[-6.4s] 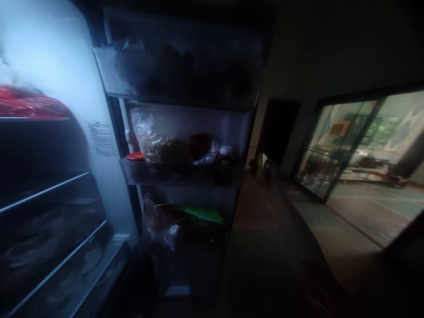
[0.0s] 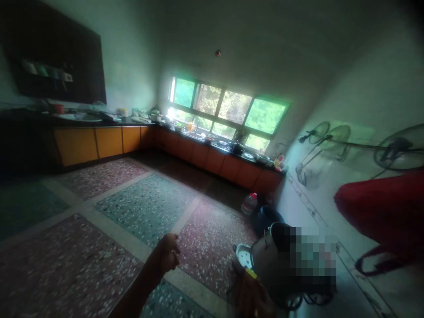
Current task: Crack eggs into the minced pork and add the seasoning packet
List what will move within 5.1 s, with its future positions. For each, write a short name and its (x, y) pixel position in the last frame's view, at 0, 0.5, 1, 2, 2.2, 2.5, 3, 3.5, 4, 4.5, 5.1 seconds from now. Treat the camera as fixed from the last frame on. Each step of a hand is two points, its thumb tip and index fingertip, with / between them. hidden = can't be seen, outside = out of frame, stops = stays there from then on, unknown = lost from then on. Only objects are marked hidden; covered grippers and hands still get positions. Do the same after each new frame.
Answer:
brown egg: hidden (164, 172) (158, 146) (157, 129) (162, 125) (166, 124) (169, 123) (170, 123) (174, 121) (180, 125) (184, 129)
brown egg: hidden (165, 178) (158, 150) (158, 130) (162, 127) (166, 126) (169, 124) (169, 123) (173, 122) hidden hidden
small red and yellow seasoning box: hidden (204, 185) (191, 160) (179, 137) (182, 136) (184, 132) (184, 125) (183, 125) stops
left hand: (173, 235)/(174, 238) (166, 169)/(166, 174) (161, 142)/(161, 146) (158, 128)/(158, 130) (163, 124)/(163, 127) (167, 123)/(166, 126) (170, 122)/(170, 125) (171, 121)/(171, 124) (175, 121)/(174, 123) (179, 125)/(180, 126) (174, 127)/(174, 128)

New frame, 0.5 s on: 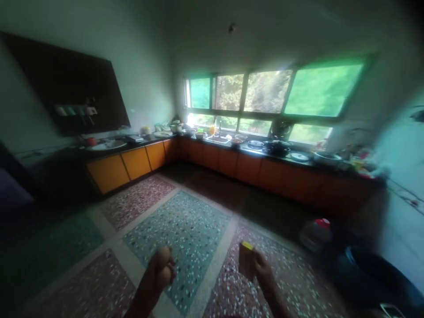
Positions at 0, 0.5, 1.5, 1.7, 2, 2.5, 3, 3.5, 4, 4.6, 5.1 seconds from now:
brown egg: (164, 255) (169, 176) (176, 142) (181, 137) (185, 134) (190, 131) (191, 130) (194, 128) (201, 131) (206, 134) (206, 134)
brown egg: (165, 275) (170, 181) (176, 144) (181, 138) (186, 136) (189, 133) (190, 131) (193, 129) hidden hidden hidden
small red and yellow seasoning box: (246, 260) (217, 186) (200, 147) (204, 144) (206, 138) (205, 129) (204, 130) stops
left hand: (165, 251)/(169, 252) (172, 168)/(174, 172) (176, 141)/(177, 143) (181, 135)/(182, 138) (186, 132)/(186, 135) (190, 130)/(190, 133) (192, 128)/(192, 131) (195, 127)/(195, 129) (200, 131)/(201, 131) (195, 134)/(196, 135) (195, 135)/(196, 136)
right hand: (251, 255)/(248, 252) (218, 182)/(218, 186) (201, 144)/(202, 147) (204, 142)/(206, 145) (206, 137)/(207, 139) (206, 129)/(207, 130) unknown

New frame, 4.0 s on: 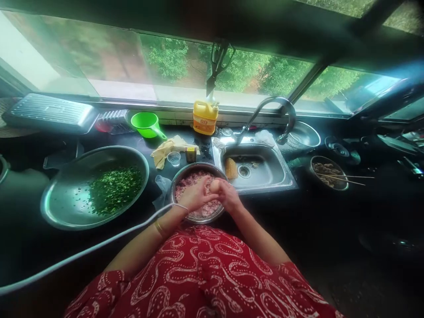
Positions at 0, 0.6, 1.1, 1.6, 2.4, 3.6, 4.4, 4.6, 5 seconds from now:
brown egg: (215, 185) (241, 183) (234, 181) (226, 176) (204, 179) (200, 173) (200, 175) (208, 171) (218, 180)
left hand: (216, 195)/(210, 178) (174, 193)/(171, 187) (176, 193)/(172, 187) (188, 185)/(188, 174) (204, 184)/(206, 174) (196, 181)/(201, 171) (199, 182)/(201, 169) (201, 174)/(199, 168) (194, 167)/(200, 172)
right hand: (221, 179)/(218, 178) (242, 181)/(244, 175) (232, 185)/(233, 175) (224, 178)/(225, 172) (207, 184)/(198, 178) (207, 180)/(199, 172) (204, 182)/(200, 171) (212, 174)/(210, 170) (216, 184)/(216, 170)

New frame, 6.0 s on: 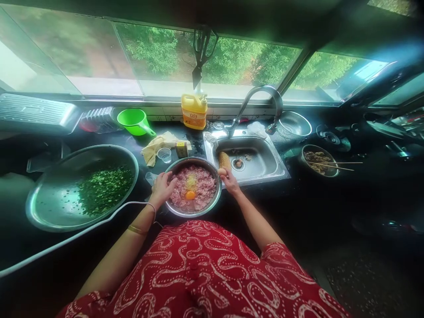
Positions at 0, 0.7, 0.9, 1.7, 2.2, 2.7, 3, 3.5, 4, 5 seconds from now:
brown egg: (222, 172) (199, 173) (195, 172) (193, 163) (199, 170) (233, 160) hidden hidden hidden hidden
small red and yellow seasoning box: (182, 149) (182, 149) (182, 149) (182, 149) (182, 149) (181, 148) (183, 145) (214, 166) (217, 191) (217, 182)
left hand: (175, 179)/(171, 173) (196, 178)/(200, 166) (194, 178)/(196, 169) (179, 171)/(181, 158) (195, 172)/(198, 167) (184, 146)/(177, 141) (187, 143)/(182, 142) (206, 174)/(209, 164) (207, 193)/(205, 191) (208, 177)/(203, 181)
right hand: (224, 174)/(224, 167) (202, 171)/(201, 171) (195, 179)/(193, 171) (206, 169)/(201, 160) (198, 173)/(196, 164) (229, 161)/(234, 153) (220, 161)/(220, 157) (211, 179)/(204, 159) (211, 202)/(209, 181) (222, 185)/(225, 168)

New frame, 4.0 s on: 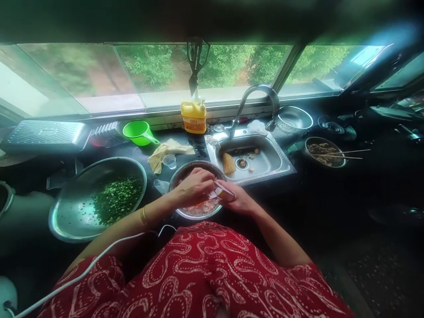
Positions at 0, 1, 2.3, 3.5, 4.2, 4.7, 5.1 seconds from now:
small red and yellow seasoning box: (223, 191) (219, 182) (224, 195) (221, 210) (228, 207) (224, 201) (223, 200)
silvery seasoning packet: hidden hidden (205, 160) (214, 187) (221, 187) (218, 182) (217, 181)
left hand: (213, 193)/(211, 192) (212, 178)/(208, 182) (205, 167)/(204, 167) (210, 189)/(214, 192) (222, 188)/(224, 188) (218, 186)/(220, 185) (216, 185)/(217, 184)
right hand: (218, 202)/(214, 182) (227, 184)/(228, 168) (216, 176)/(213, 176) (216, 184)/(220, 191) (225, 183)/(228, 186) (220, 180)/(220, 182) (220, 178)/(221, 179)

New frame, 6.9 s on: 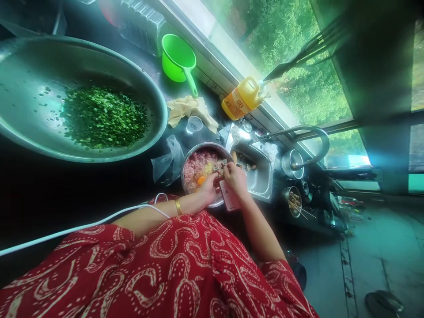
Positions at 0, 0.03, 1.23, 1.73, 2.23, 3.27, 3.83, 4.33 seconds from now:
small red and yellow seasoning box: (230, 195) (230, 195) (223, 199) (222, 198) (222, 198) (222, 196) (223, 196) (232, 202)
silvery seasoning packet: (220, 168) (220, 168) (215, 173) (214, 172) (213, 174) (212, 173) (214, 173) (226, 177)
right hand: (226, 167)/(224, 171) (226, 167)/(224, 170) (220, 166)/(220, 173) (219, 167)/(219, 171) (218, 167)/(217, 172) (217, 166)/(217, 172) (218, 164)/(219, 171) (230, 170)/(230, 178)

